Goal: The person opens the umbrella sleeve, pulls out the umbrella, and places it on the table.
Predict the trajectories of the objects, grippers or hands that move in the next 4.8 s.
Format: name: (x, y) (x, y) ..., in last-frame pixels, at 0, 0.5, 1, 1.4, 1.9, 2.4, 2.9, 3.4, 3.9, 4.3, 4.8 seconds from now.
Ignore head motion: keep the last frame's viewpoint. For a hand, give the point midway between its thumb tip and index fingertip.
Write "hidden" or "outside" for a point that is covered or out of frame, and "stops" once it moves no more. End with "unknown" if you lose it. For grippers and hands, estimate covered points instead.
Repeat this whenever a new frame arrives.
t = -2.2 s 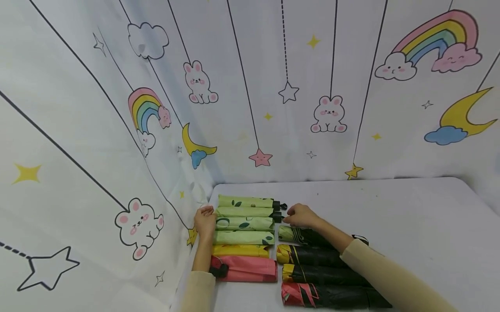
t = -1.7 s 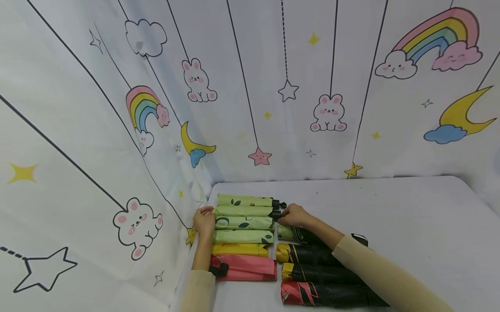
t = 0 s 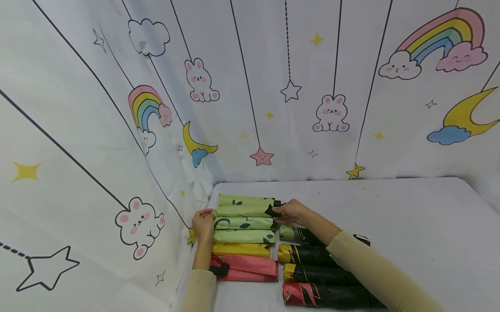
black folded umbrella with pink tip: (273, 211) (273, 211) (275, 209) (276, 209) (277, 208) (280, 207) (283, 207) (284, 208) (287, 208) stops
right hand: (277, 210) (277, 208) (280, 207) (284, 206) (287, 205) (294, 205) (300, 205) (303, 206) (308, 207) (311, 207) (318, 208)

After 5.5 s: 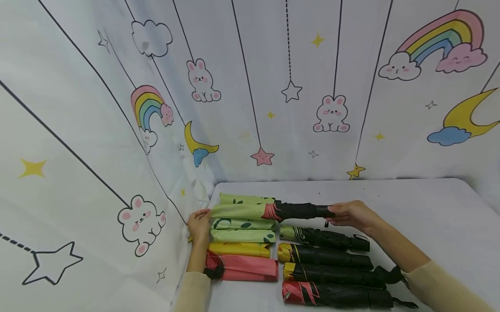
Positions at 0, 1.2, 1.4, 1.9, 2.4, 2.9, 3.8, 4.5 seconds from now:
black folded umbrella with pink tip: (297, 211) (316, 221) (317, 221) (297, 213) stops
left hand: (210, 211) (211, 211) (212, 211) (210, 209) (210, 203) (215, 197) (222, 194) (220, 194)
right hand: (332, 208) (357, 223) (358, 226) (352, 220) (327, 208) (308, 204) (286, 203) (279, 204)

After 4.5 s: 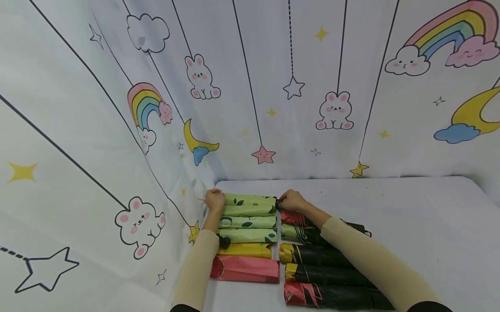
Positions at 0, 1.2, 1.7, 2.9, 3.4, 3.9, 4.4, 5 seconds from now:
black folded umbrella with yellow tip: (279, 204) (273, 195) (274, 195) (274, 192) (277, 192) (280, 192) (284, 192) (288, 193)
green leaf-print umbrella sleeve: (249, 201) (244, 198) (245, 198) (241, 198) stops
right hand: (281, 203) (274, 191) (276, 190) (282, 189) (287, 188) (295, 187) (303, 186) (312, 187)

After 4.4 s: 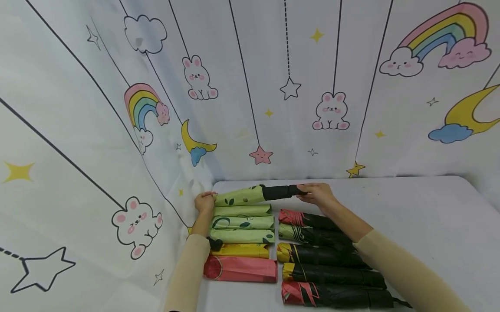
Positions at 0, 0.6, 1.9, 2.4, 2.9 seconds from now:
black folded umbrella with yellow tip: (281, 192) (285, 193) (302, 196) (311, 203) (313, 207)
right hand: (300, 186) (309, 187) (338, 192) (347, 197) (349, 205)

